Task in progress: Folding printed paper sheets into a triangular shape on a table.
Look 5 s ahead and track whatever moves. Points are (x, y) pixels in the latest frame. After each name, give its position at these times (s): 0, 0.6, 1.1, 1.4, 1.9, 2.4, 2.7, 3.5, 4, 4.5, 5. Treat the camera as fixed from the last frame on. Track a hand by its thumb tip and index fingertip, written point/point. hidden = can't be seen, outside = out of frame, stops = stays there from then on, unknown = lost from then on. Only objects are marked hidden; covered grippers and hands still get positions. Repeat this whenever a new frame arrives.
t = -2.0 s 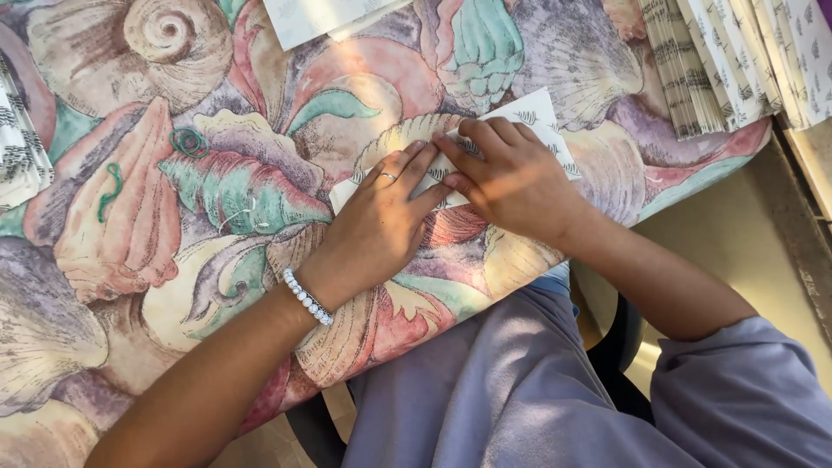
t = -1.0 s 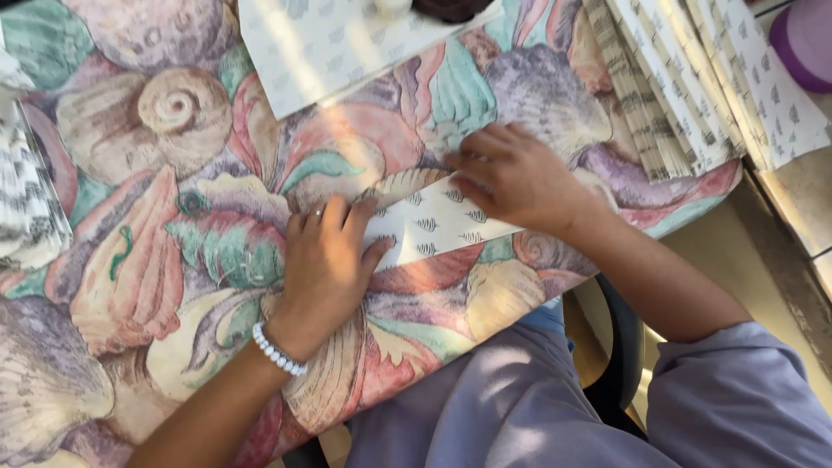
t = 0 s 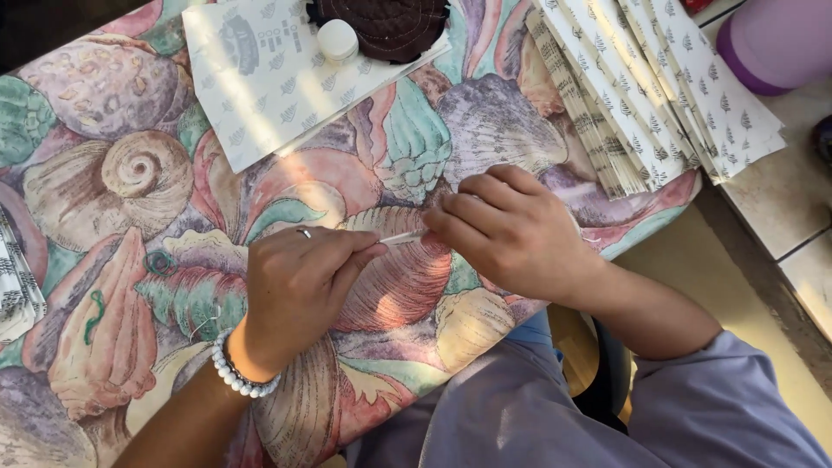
white printed paper sheet: (410, 237) (677, 91) (701, 74) stops
white printed paper sheet: (293, 75) (282, 70) (280, 52) (273, 55) (275, 69) (273, 70) (266, 78) (255, 71) (252, 73) (257, 102) (175, 159)
left hand: (385, 247)/(373, 242) (283, 160)/(253, 97) (268, 139)/(267, 139) (266, 129)/(251, 135) (242, 130)/(240, 130) (244, 151)/(237, 144) (243, 142)/(227, 130) (173, 105)/(185, 130) (149, 91)/(212, 126) (183, 104)/(196, 108) (36, 202)/(41, 193)
right hand: (420, 233)/(433, 218) (708, 12)/(699, 8) (285, 156)/(279, 108) (287, 115)/(302, 115) (297, 137)/(318, 122) (309, 75)/(310, 66) (284, 138)/(267, 114) (284, 102)/(287, 101) (284, 96)/(316, 112) (302, 83)/(284, 76) (280, 125)/(286, 91)

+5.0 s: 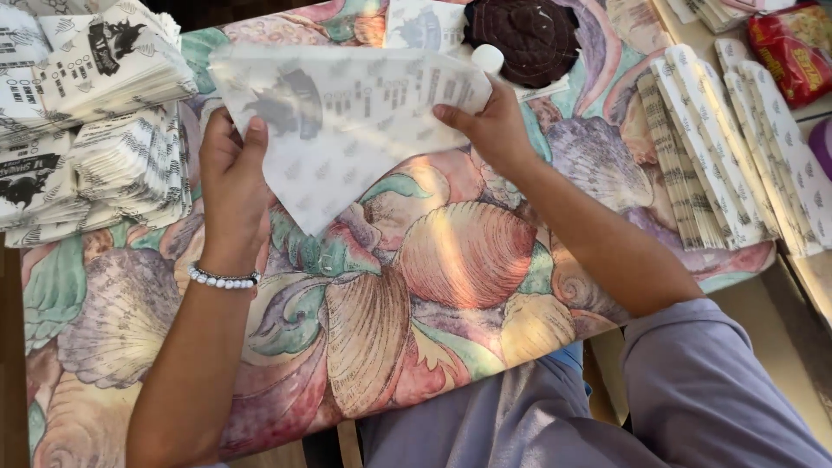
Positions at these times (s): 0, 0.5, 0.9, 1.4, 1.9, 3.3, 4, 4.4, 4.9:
white printed paper sheet: (345, 117) (374, 127) (365, 141) (369, 136) (371, 140) (394, 145) (384, 150) (470, 293) (452, 281)
left hand: (256, 118)/(259, 113) (290, 142)/(298, 143) (282, 146)/(280, 166) (296, 149)/(294, 138) (301, 152)/(289, 131) (314, 159)/(311, 154) (323, 169)/(323, 177) (345, 233)/(328, 199) (392, 214)/(391, 220)
right hand: (435, 111)/(445, 88) (463, 137)/(502, 62) (462, 146)/(501, 70) (459, 156)/(490, 77) (464, 149)/(484, 83) (473, 112)/(503, 73) (408, 95)/(411, 102) (444, 208)/(439, 208) (417, 219)/(436, 222)

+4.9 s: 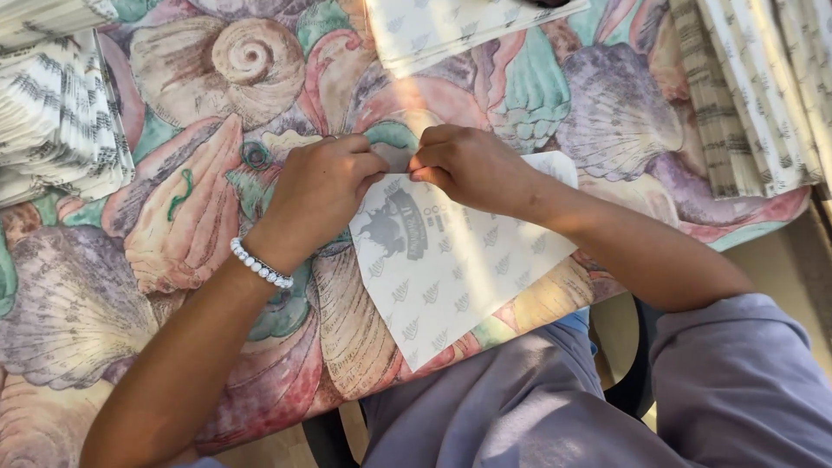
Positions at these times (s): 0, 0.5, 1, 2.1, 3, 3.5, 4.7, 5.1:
white printed paper sheet: (455, 247) (454, 244) (457, 244) (459, 249) (474, 241) stops
left hand: (382, 171)/(380, 178) (366, 172)/(366, 176) (355, 177)/(355, 182) (312, 192)/(305, 215) (399, 230)/(399, 175) (410, 234)/(403, 174) (435, 232)/(452, 167) (442, 222)/(447, 171)
right hand: (411, 176)/(433, 179) (415, 173)/(437, 177) (436, 167)/(421, 166) (440, 170)/(392, 180) (527, 157)/(495, 155) (539, 176)/(473, 170) (565, 160)/(504, 163) (546, 171)/(496, 163)

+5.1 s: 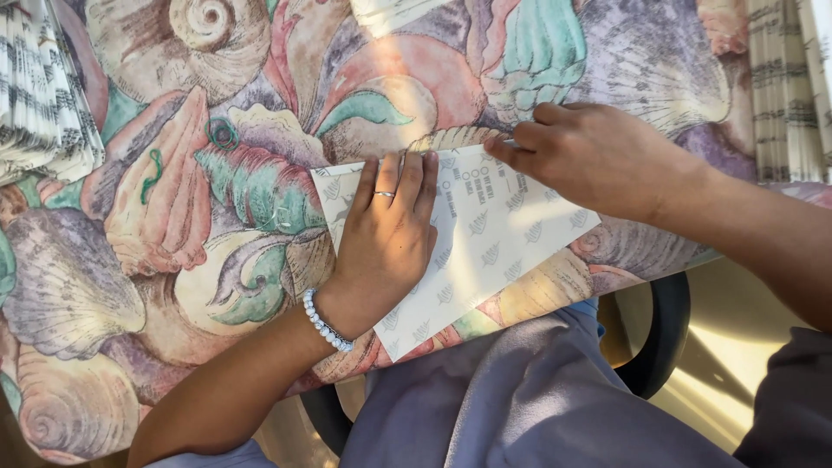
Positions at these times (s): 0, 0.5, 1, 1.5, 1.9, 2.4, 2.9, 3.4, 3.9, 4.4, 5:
white printed paper sheet: (455, 237) (463, 233) (447, 240) (442, 242) (436, 241) (446, 243) (445, 243) (455, 235) (452, 28) (460, 126) (481, 163)
left hand: (423, 212)/(428, 155) (440, 205)/(448, 151) (397, 219)/(399, 164) (404, 214)/(403, 160) (403, 213)/(399, 158) (404, 211)/(400, 161) (410, 213)/(406, 167) (474, 182)/(469, 128) (362, 52)/(353, 68) (253, 242)/(320, 78) (367, 148)/(369, 138)
right hand: (550, 150)/(492, 141) (614, 117)/(606, 119) (532, 175)/(517, 159) (449, 186)/(435, 172) (514, 163)/(514, 169) (538, 172)/(546, 165) (544, 169)/(550, 161) (583, 162)/(558, 133) (524, 57)/outside (540, 102)/(525, 43) (469, 120)/(462, 88)

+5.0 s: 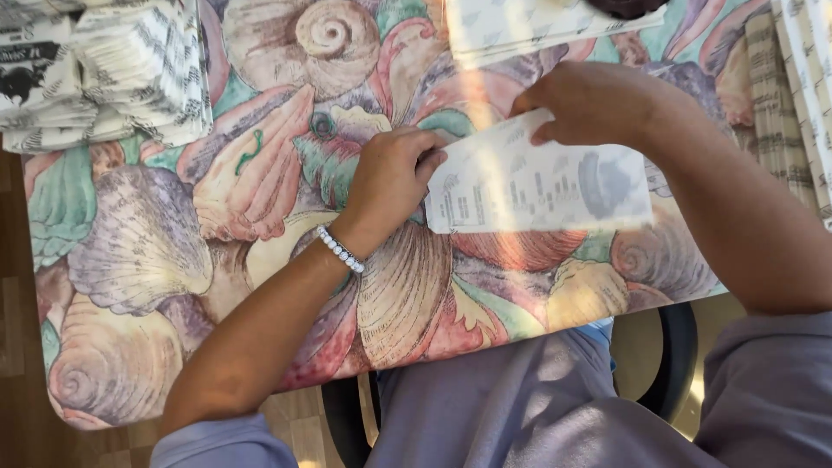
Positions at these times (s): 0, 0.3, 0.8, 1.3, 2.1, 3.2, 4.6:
white printed paper sheet: (539, 179) (541, 160) (560, 183) (555, 184) (533, 184) (538, 187) (545, 187)
left hand: (446, 153)/(449, 146) (440, 149)/(445, 142) (456, 227)/(461, 217) (455, 226)/(455, 223) (443, 222)/(442, 228) (443, 236)/(472, 224) (449, 238)/(483, 221)
right hand: (531, 145)/(525, 120) (510, 235)/(512, 232) (498, 254)/(497, 231) (499, 223)/(499, 225) (565, 215)/(553, 223) (613, 218)/(584, 219) (586, 223)/(554, 219)

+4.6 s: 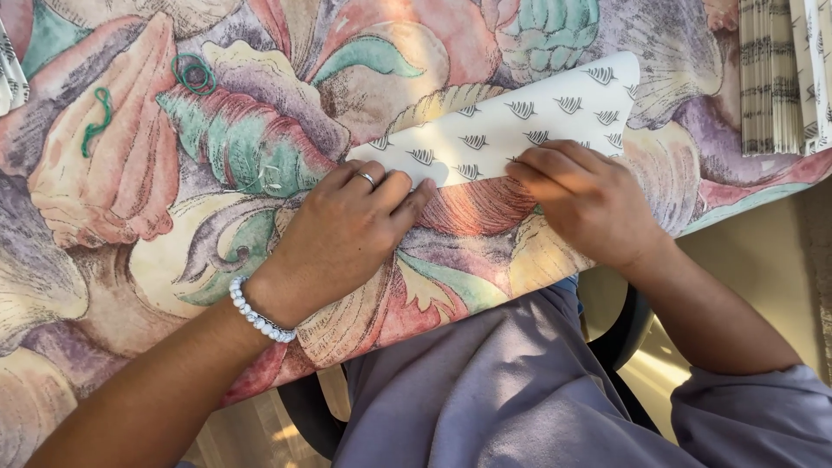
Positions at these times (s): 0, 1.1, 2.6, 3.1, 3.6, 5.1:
white printed paper sheet: (501, 133) (505, 129) (501, 127) (505, 129) (491, 128) (636, 148)
left hand: (390, 209)/(429, 183) (378, 189)/(398, 194) (402, 191)/(474, 174) (422, 182)/(467, 163) (415, 189)/(475, 149) (443, 144)/(451, 145)
right hand: (551, 172)/(513, 172) (555, 162)/(538, 166) (579, 153)/(546, 163) (605, 151)/(576, 160) (479, 141)/(479, 87) (728, 117)/(712, 132)

